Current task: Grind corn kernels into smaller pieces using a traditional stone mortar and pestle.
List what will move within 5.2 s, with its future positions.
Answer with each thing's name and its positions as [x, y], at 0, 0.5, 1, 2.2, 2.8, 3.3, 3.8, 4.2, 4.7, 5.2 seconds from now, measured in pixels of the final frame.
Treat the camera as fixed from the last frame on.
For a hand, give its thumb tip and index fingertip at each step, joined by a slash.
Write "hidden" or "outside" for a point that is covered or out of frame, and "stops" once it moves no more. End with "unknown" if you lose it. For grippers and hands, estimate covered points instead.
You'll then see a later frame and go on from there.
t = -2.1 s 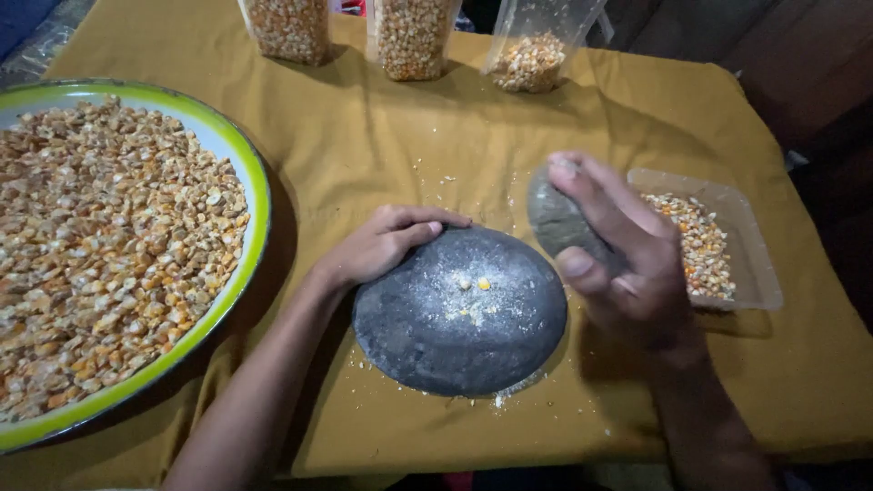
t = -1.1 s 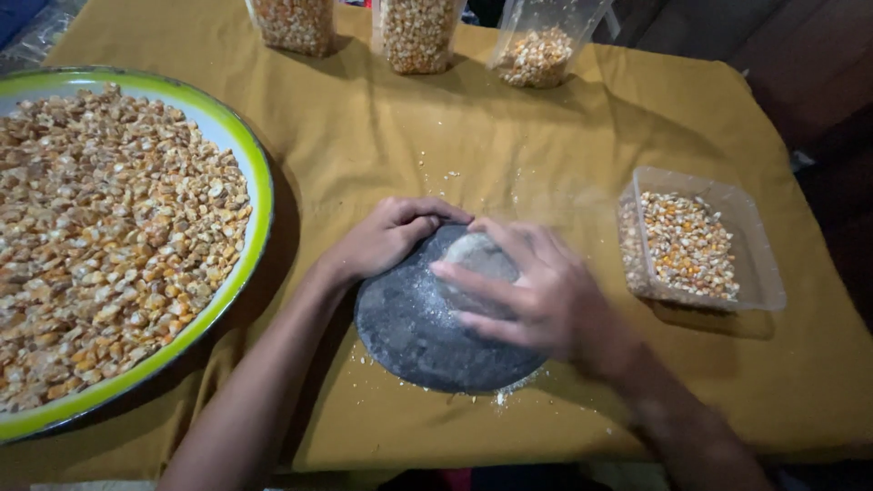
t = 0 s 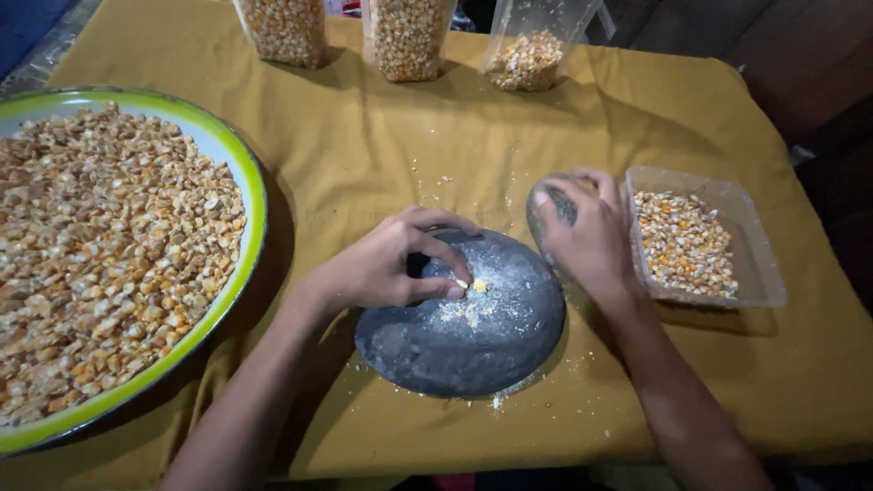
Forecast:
yellow corn kernel: [480, 285] [481, 285] [435, 278] hidden hidden hidden hidden hidden hidden hidden
left hand: [466, 299]/[473, 284] [469, 300]/[466, 289] [375, 266]/[380, 255] [573, 259]/[570, 251] [618, 218]/[625, 215] [632, 227]/[629, 215] [640, 231]/[641, 214] [642, 232]/[651, 218] [569, 261]/[559, 257] [484, 292]/[489, 284]
right hand: [542, 199]/[550, 185] [485, 287]/[478, 278] [447, 281]/[438, 266] [701, 225]/[702, 209] [676, 219]/[667, 208] [673, 229]/[666, 213] [704, 212]/[703, 216] [704, 218]/[703, 209] [679, 224]/[675, 208] [499, 278]/[495, 274]

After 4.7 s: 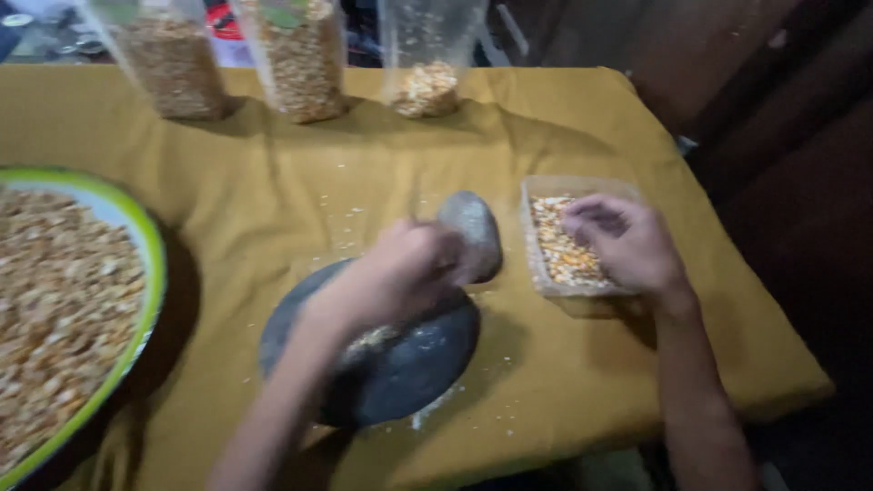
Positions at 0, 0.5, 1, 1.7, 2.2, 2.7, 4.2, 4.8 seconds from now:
small gray oval pestle stone: [471, 235] [471, 235] [471, 235] [472, 232] [439, 236] [340, 311] [452, 236] [477, 227]
left hand: [456, 277]/[448, 274] [382, 319]/[388, 310] [381, 314]/[381, 303] [361, 261]/[372, 248] [364, 260]/[377, 250] [354, 254]/[377, 249] [360, 254]/[382, 247] [381, 303]/[389, 288]
right hand: [570, 224]/[564, 210] [397, 303]/[394, 299] [395, 302]/[391, 300] [442, 230]/[475, 190] [434, 241]/[420, 204] [337, 357]/[305, 311] [463, 192]/[444, 172] [481, 194]/[490, 196]

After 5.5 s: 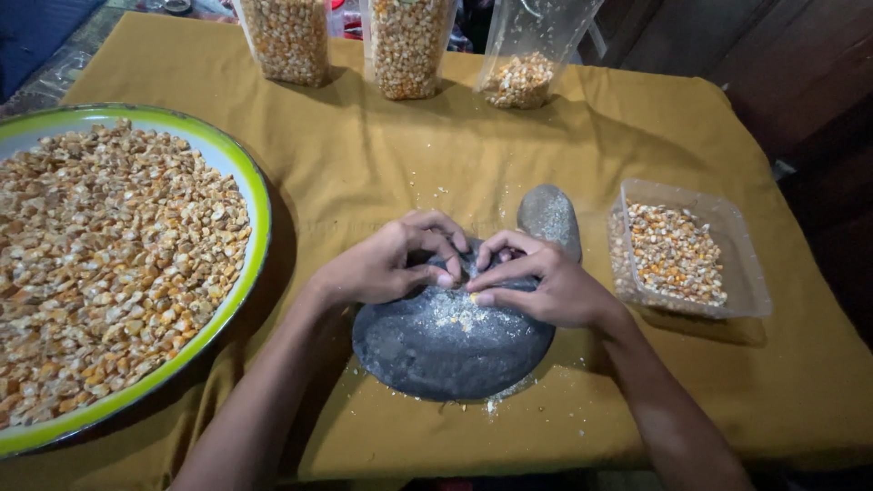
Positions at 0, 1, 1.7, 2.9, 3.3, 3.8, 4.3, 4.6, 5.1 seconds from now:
left hand: [456, 287]/[459, 279] [292, 271]/[287, 262] [182, 267]/[185, 256] [595, 256]/[604, 244] [602, 266]/[602, 247] [606, 259]/[605, 247] [628, 265]/[636, 252] [627, 263]/[627, 250] [461, 287]/[471, 281]
right hand: [477, 304]/[465, 289] [336, 282]/[333, 268] [226, 306]/[221, 287] [666, 289]/[660, 281] [659, 274]/[654, 266] [659, 279]/[653, 272] [667, 269]/[662, 262] [665, 274]/[659, 263] [588, 265]/[585, 253]

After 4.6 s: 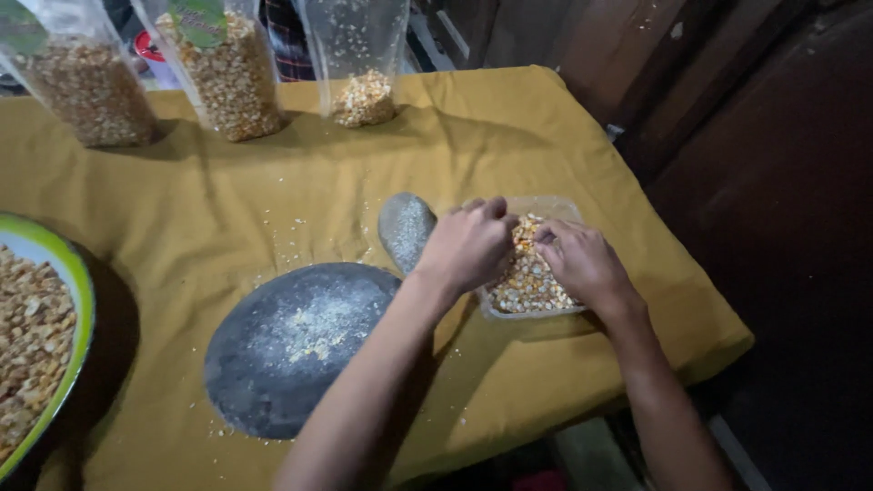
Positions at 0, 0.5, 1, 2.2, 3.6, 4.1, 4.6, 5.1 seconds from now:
small gray oval pestle stone: [408, 232] [408, 232] [408, 232] [424, 237] [294, 331] [324, 321] [329, 308] [410, 240]
left hand: [507, 247]/[505, 235] [335, 314]/[345, 306] [320, 327]/[334, 310] [297, 266]/[305, 256] [301, 277]/[318, 270] [300, 275]/[325, 269] [302, 276]/[327, 270] [309, 276]/[325, 266]
right hand: [544, 248]/[537, 240] [463, 260]/[457, 249] [357, 317]/[350, 307] [384, 239]/[422, 213] [298, 375]/[259, 327] [325, 365]/[294, 315] [331, 342]/[295, 313] [431, 199]/[409, 192]

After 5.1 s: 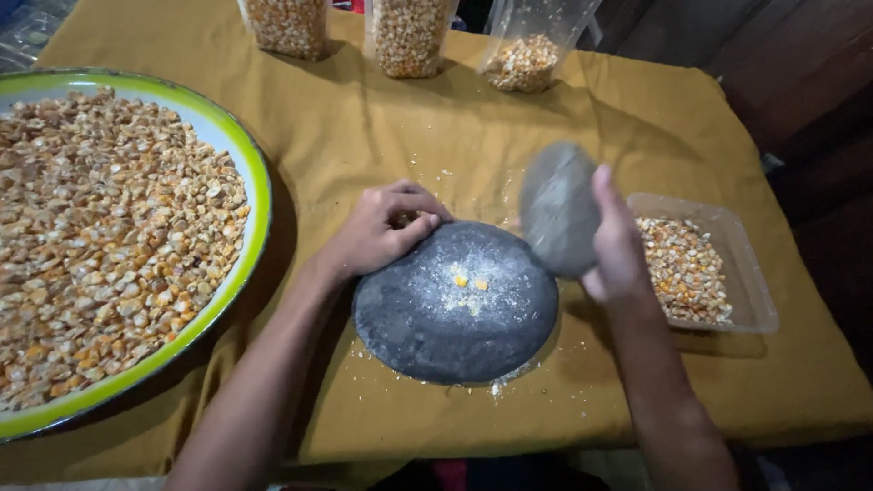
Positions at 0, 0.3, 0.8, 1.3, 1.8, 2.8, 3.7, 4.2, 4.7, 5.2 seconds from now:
left hand: [439, 221]/[453, 214] [461, 263]/[464, 256] [459, 273]/[465, 265] [463, 287]/[462, 278] [455, 258]/[453, 252] [233, 226]/[228, 230] [623, 280]/[629, 269] [631, 280]/[637, 277] [643, 281]/[646, 274] [665, 268]/[664, 260]
right hand: [605, 173]/[567, 161] [592, 178]/[571, 187] [561, 189]/[570, 184] [478, 287]/[472, 268] [475, 271]/[470, 254] [327, 256]/[327, 247] [671, 288]/[667, 273] [660, 294]/[658, 277] [692, 258]/[690, 255] [696, 259]/[697, 250]

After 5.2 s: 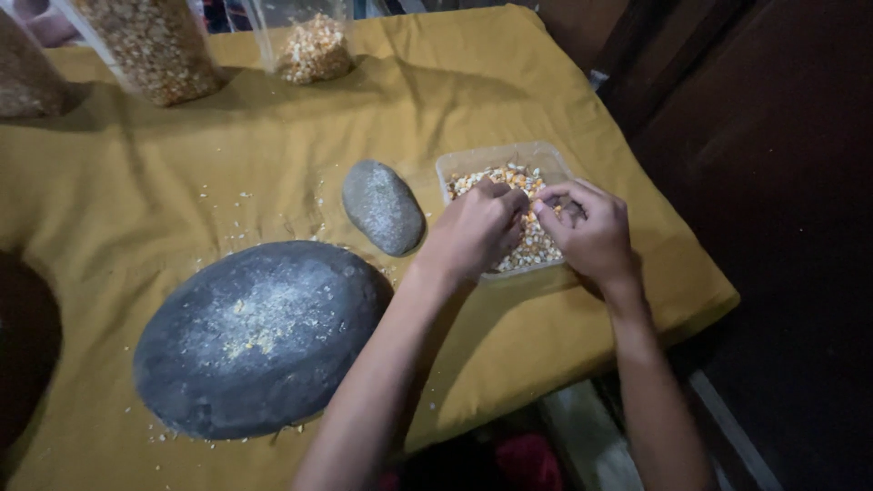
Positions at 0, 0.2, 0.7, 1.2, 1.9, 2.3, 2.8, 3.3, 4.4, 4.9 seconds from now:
small gray oval pestle stone: [382, 207] [382, 207] [382, 207] [382, 207] [382, 207] [382, 207] [382, 207] [397, 204] [416, 207] [406, 213]
left hand: [517, 224]/[516, 215] [516, 196]/[522, 194] [299, 296]/[301, 292] [298, 324]/[306, 304] [288, 304]/[281, 298] [300, 325]/[301, 309] [301, 325]/[301, 316] [301, 314]/[299, 305] [268, 239]/[270, 251] [267, 233]/[274, 247]
right hand: [540, 206]/[539, 197] [535, 203]/[532, 191] [458, 232]/[449, 218] [314, 313]/[311, 301] [312, 300]/[307, 298] [326, 301]/[319, 286] [365, 216]/[353, 206] [385, 181]/[383, 163] [388, 193]/[427, 160] [380, 209]/[402, 156]

